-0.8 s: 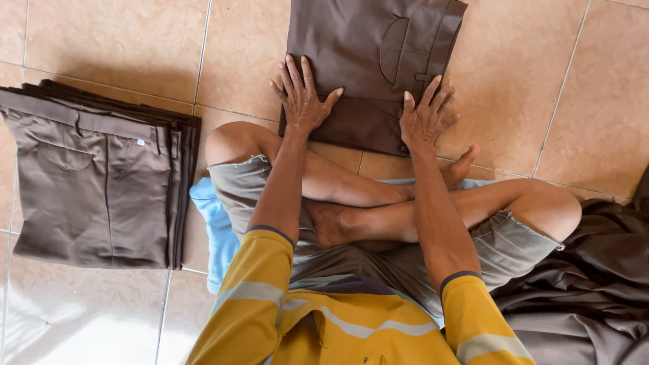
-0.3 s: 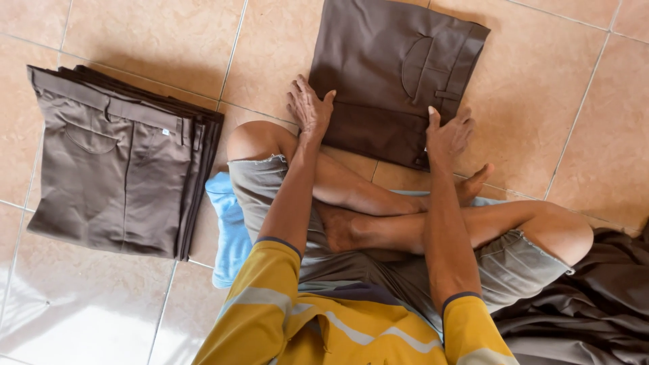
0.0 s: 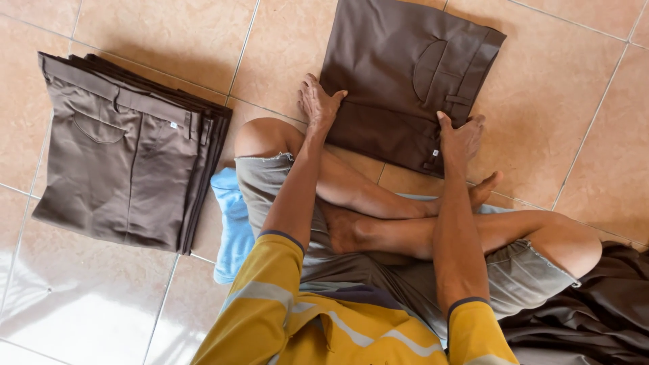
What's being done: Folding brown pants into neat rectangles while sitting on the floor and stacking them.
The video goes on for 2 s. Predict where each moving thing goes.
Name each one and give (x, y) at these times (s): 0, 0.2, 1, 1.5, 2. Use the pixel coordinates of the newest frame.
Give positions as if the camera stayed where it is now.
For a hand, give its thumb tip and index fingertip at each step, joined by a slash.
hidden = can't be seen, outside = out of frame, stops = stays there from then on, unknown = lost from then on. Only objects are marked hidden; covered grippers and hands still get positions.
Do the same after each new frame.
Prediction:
folded brown pants: (408, 83) (403, 81) (386, 79) (156, 101) (76, 162)
left hand: (345, 94)/(316, 82) (346, 88)/(314, 80) (325, 89)/(314, 77) (98, 166)/(84, 152) (84, 222)/(83, 230)
right hand: (438, 112)/(470, 119) (442, 105)/(468, 114) (433, 96)/(447, 92) (230, 69)/(232, 52) (129, 111)/(115, 85)

